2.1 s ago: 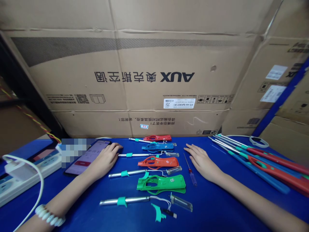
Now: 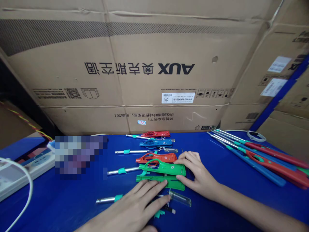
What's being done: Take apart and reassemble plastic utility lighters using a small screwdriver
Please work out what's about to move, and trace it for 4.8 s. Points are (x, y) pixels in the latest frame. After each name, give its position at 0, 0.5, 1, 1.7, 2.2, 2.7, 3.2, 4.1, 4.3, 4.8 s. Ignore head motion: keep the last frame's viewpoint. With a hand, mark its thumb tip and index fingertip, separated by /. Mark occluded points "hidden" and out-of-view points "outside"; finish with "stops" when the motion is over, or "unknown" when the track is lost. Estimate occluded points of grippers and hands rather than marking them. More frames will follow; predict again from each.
green casing half with sticker: (164, 168) (161, 179) (167, 187) stops
green inner casing half: (163, 182) (162, 196) (162, 200) (168, 201) (168, 205) stops
clear fuel tank: (181, 198) (181, 198) (181, 198) (181, 217) (187, 191) (190, 186) (180, 182) (176, 188) (176, 188) (175, 201)
left hand: outside/(171, 198) (160, 229)/(171, 216) (159, 230)/(171, 220) outside/(171, 217) (165, 180)/(167, 181) (172, 176)/(171, 182) (170, 182)/(170, 184) (166, 184)/(168, 188) (166, 186)/(167, 186) (167, 194)/(167, 204)
right hand: (178, 174)/(174, 166) (176, 187)/(172, 176) (175, 189)/(171, 176) (184, 230)/(185, 219) (184, 195)/(191, 194) (188, 189)/(195, 189) (178, 189)/(182, 187) (176, 193)/(172, 188) (176, 194)/(171, 189) (176, 200)/(178, 202)

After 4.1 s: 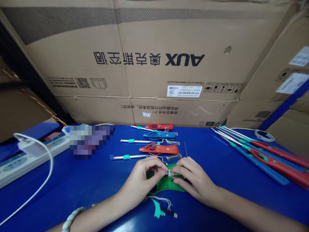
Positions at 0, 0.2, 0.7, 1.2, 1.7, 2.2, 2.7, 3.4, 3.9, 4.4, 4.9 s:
clear fuel tank: (176, 175) (175, 175) (173, 185) (174, 186) (176, 177) (181, 173) (181, 173) (182, 172) (177, 170) (176, 180) (176, 180)
metal nozzle tube with teal collar and wired igniter: (109, 201) (109, 201) (109, 201) (109, 201) (109, 201) (109, 201) (109, 201) (119, 200) hidden hidden hidden
left hand: (166, 170)/(168, 174) (167, 172)/(167, 172) (167, 179)/(166, 186) (164, 180)/(166, 196) (165, 173)/(167, 173) (171, 200)/(169, 206) (170, 199)/(169, 205) (168, 195)/(163, 200) (163, 181)/(168, 184) (166, 181)/(165, 188) (166, 181)/(165, 189)
right hand: (175, 179)/(171, 175) (175, 180)/(171, 175) (174, 184)/(177, 187) (175, 192)/(178, 191) (174, 180)/(179, 184) (176, 176)/(182, 181) (176, 176)/(182, 181) (177, 175)/(183, 180) (179, 171)/(169, 162) (180, 181)/(173, 180) (179, 182)/(173, 180)

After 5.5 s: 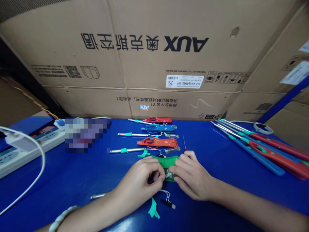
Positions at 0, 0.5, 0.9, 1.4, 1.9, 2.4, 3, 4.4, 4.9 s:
green inner casing half: (166, 179) (166, 179) (166, 179) (166, 179) (166, 179) (166, 179) (166, 179) (159, 176) (158, 178)
clear fuel tank: (173, 175) (172, 175) (172, 175) (171, 176) (170, 176) (169, 177) (172, 177) (169, 173) (167, 173)
metal nozzle tube with teal collar and wired igniter: (102, 195) (105, 194) (111, 193) (114, 193) (113, 194) (126, 191) (136, 189) (137, 172) (138, 171)
left hand: (161, 175)/(162, 184) (161, 174)/(162, 183) (162, 173)/(162, 182) (164, 174)/(163, 184) (162, 175)/(161, 185) (161, 174)/(163, 180) (128, 186)/(130, 192) (137, 169)/(139, 176) (136, 168)/(140, 173)
right hand: (176, 176)/(170, 174) (177, 177)/(170, 174) (177, 178)/(171, 175) (175, 179)/(169, 175) (173, 179)/(169, 175) (173, 179)/(169, 176) (175, 178)/(169, 174) (171, 175)/(166, 171) (169, 177)/(166, 173)

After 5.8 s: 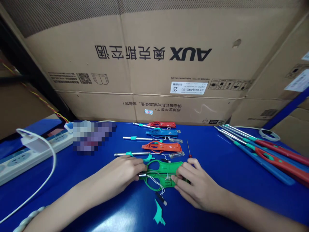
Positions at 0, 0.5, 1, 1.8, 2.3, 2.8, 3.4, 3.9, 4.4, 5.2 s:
metal nozzle tube with teal collar and wired igniter: (141, 175) (138, 178) (138, 177) (141, 176) (104, 177) (108, 177) (112, 175) (118, 175) (125, 173) (126, 174)
left hand: (138, 174)/(143, 177) (132, 175)/(136, 180) (134, 174)/(139, 178) (141, 171)/(139, 180) (144, 173)/(144, 182) (144, 180)/(158, 180) (145, 180)/(160, 178) (147, 178)/(158, 175) (153, 183)/(158, 176) (152, 185)/(162, 175)
right hand: (177, 183)/(175, 183) (176, 186)/(173, 182) (176, 186)/(174, 183) (177, 187)/(174, 183) (177, 182)/(178, 185) (176, 183)/(166, 181) stops

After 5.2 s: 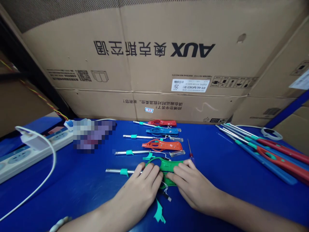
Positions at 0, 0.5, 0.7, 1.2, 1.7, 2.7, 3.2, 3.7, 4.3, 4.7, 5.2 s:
metal nozzle tube with teal collar and wired igniter: (127, 172) (126, 172) (126, 172) (124, 175) (122, 177) (120, 178) (115, 180) (118, 179) (104, 188) hidden hidden
teal plastic trigger: (159, 212) (159, 212) (159, 212) (159, 212) (159, 212) (159, 212) (159, 212) (159, 212) (159, 212) (159, 214) (161, 180)
left hand: (153, 184)/(163, 174) (148, 187)/(162, 176) (150, 187)/(162, 175) (157, 185)/(163, 181) (157, 187)/(166, 177) (156, 189)/(163, 178) (154, 173)/(159, 179) (151, 176)/(159, 180) (153, 180)/(158, 184) (157, 208)/(167, 217) (158, 178)/(160, 181)
right hand: (176, 182)/(166, 177) (177, 182)/(166, 178) (177, 182)/(166, 179) (173, 196)/(175, 197) (176, 181)/(174, 186) (175, 177)/(179, 185) (176, 178)/(179, 185) (176, 181)/(177, 186) stops

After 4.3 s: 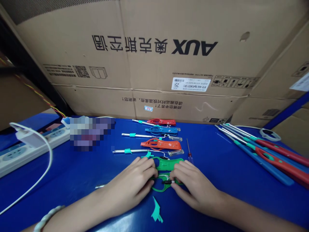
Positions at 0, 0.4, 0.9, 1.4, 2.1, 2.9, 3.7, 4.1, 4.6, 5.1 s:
metal nozzle tube with teal collar and wired igniter: (101, 187) hidden hidden hidden hidden hidden (108, 184) (114, 183) (116, 182) (117, 182)
teal plastic trigger: (156, 211) (156, 214) (160, 180) (160, 181) (162, 180) (162, 181) (163, 181) (163, 181) (162, 181) hidden
left hand: (152, 179)/(156, 183) (154, 208)/(165, 217) (156, 177)/(159, 180) (156, 179)/(158, 181) (160, 178)/(163, 180) (157, 176)/(165, 177) (158, 177)/(162, 179) (161, 178)/(156, 181) (160, 178)/(157, 182) (161, 185)/(157, 183)

